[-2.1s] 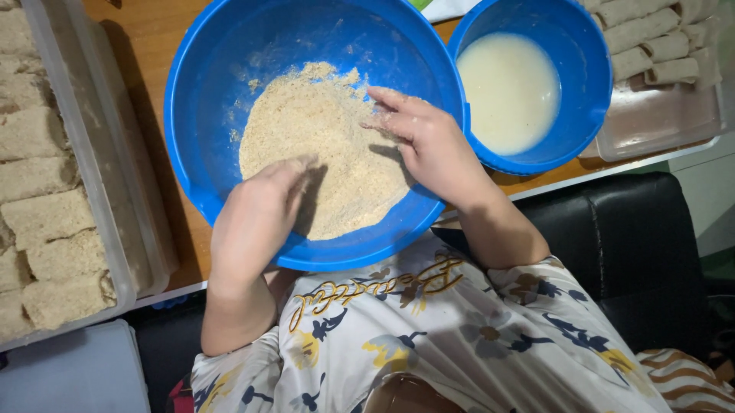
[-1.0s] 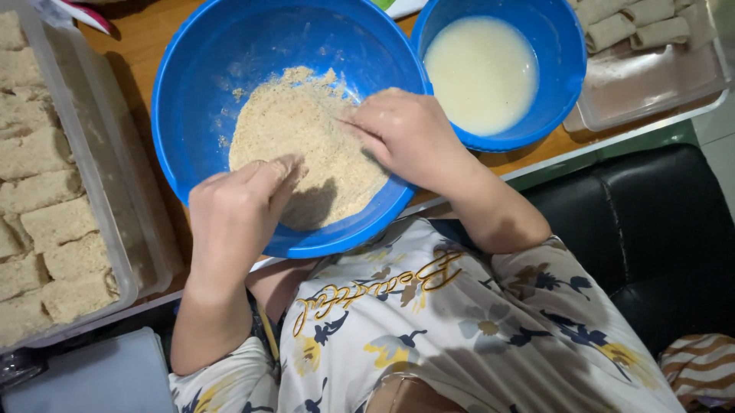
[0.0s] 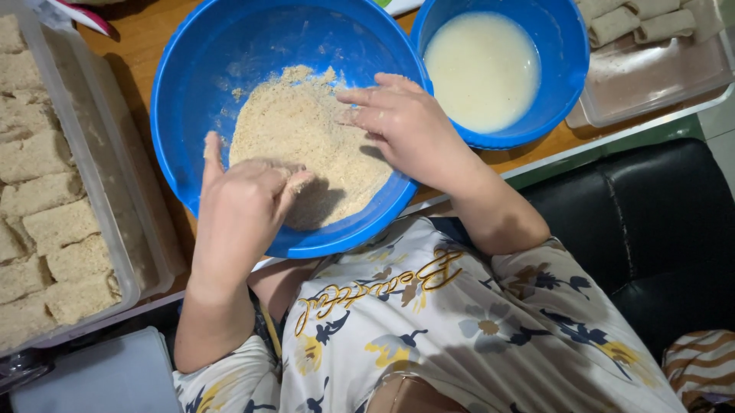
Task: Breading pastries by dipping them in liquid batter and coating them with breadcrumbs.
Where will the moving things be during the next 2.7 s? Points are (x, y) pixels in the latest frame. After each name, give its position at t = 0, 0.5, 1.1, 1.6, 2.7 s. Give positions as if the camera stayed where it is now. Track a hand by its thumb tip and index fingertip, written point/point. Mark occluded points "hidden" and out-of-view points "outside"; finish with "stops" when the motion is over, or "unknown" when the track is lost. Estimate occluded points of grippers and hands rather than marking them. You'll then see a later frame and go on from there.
left hand: (304, 179)/(291, 179) (277, 167)/(289, 115) (323, 190)/(314, 129) (313, 185)/(315, 168) (295, 188)/(316, 162)
right hand: (360, 139)/(341, 117) (370, 137)/(336, 122) (326, 164)/(321, 150) (312, 181)/(289, 155) (352, 146)/(337, 138)

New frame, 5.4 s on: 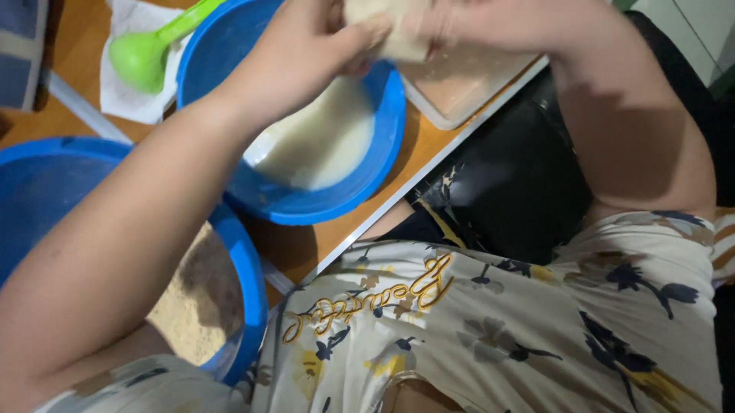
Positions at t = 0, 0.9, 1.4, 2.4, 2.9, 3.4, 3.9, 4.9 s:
rolled pastry: (390, 28) (319, 72) (319, 73) (290, 34) (317, 35) (305, 58) (95, 215) (85, 301)
left hand: (382, 33)/(375, 32) (312, 86)/(302, 83) (324, 92)/(302, 87) (286, 24)/(294, 18) (303, 50)/(294, 36) (236, 73)/(249, 53) (41, 225)/(56, 177) (57, 209)/(69, 217)

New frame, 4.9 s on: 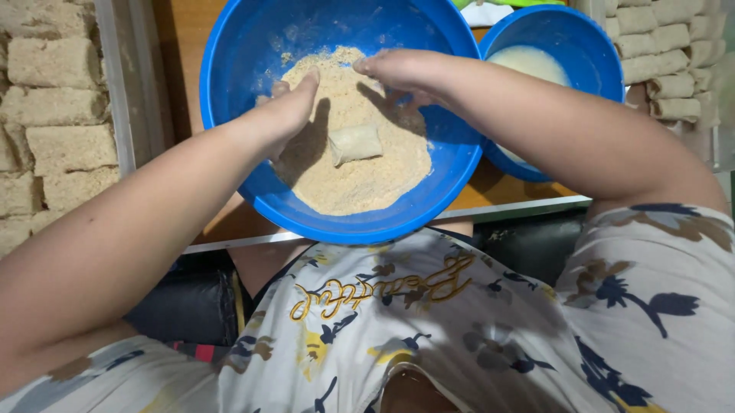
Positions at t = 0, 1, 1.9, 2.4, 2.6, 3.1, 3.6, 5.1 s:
left hand: (319, 70)/(287, 80) (336, 122)/(338, 118) (321, 107)/(306, 134) (334, 88)/(344, 111) (313, 83)/(298, 98) (324, 58)/(318, 67) (337, 118)/(339, 104) (314, 48)/(330, 60)
right hand: (350, 71)/(365, 71) (368, 108)/(352, 104) (374, 92)/(376, 109) (357, 95)/(353, 114) (370, 83)/(374, 89) (335, 55)/(321, 72) (369, 104)/(352, 98) (324, 48)/(310, 62)

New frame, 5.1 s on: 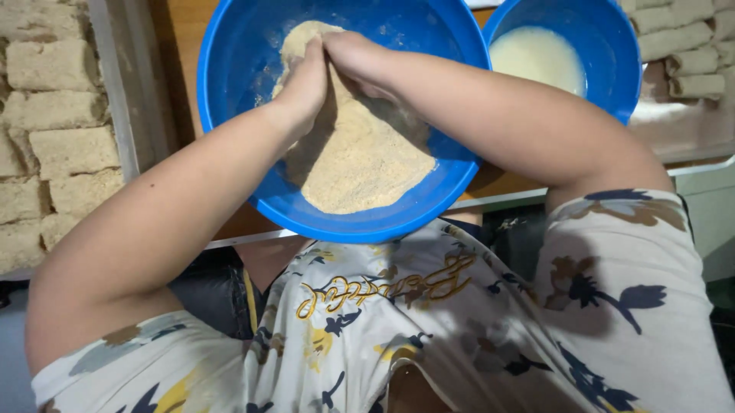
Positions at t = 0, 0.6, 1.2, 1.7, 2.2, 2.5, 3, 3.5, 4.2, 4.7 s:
left hand: (310, 37)/(328, 49) (331, 95)/(337, 87) (317, 136)/(307, 119) (320, 152)/(313, 142) (328, 169)/(321, 145) (333, 170)/(324, 146) (319, 165)/(312, 146) (309, 160)/(306, 147) stops
right hand: (321, 37)/(307, 52) (360, 81)/(356, 78) (355, 125)/(343, 98) (361, 154)/(338, 106) (375, 130)/(352, 105) (374, 128)/(357, 112) (362, 147)/(338, 122) (362, 150)/(335, 128) (372, 146)/(346, 133) (362, 146)/(341, 134)

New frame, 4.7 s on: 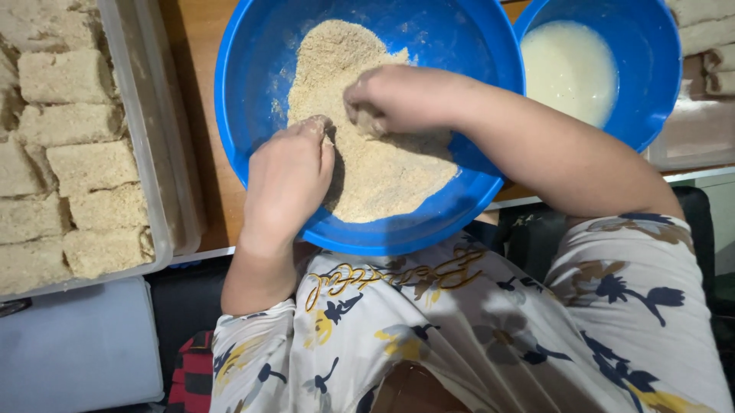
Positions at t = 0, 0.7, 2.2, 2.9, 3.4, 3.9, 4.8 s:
rolled pastry: (367, 118) (372, 125) (371, 112) (375, 118) (369, 113) (363, 83) (360, 102)
left hand: (327, 141)/(325, 129) (325, 141)/(321, 124) (333, 142)/(325, 129) (331, 144)/(322, 124) (330, 138)/(321, 128) (338, 123)/(313, 65) (343, 119)/(348, 80)
right hand: (380, 129)/(358, 115) (379, 95)/(366, 77) (373, 103)/(353, 86) (386, 132)/(366, 99) (386, 117)/(362, 101) (378, 97)/(361, 72) (378, 98)/(366, 70)

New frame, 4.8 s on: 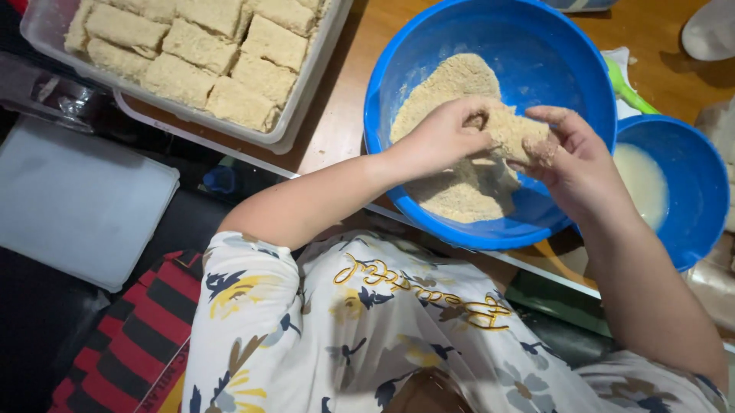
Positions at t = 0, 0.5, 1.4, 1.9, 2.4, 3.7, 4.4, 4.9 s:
rolled pastry: (513, 134) (453, 16) outside outside outside outside hidden hidden
left hand: (489, 139)/(509, 114) (416, 2)/outside outside outside outside outside (475, 172)/(521, 149) (465, 183)/(510, 158)
right hand: (535, 138)/(531, 114) (485, 23)/(471, 2) outside outside outside outside (547, 183)/(551, 172) (544, 207)/(533, 187)

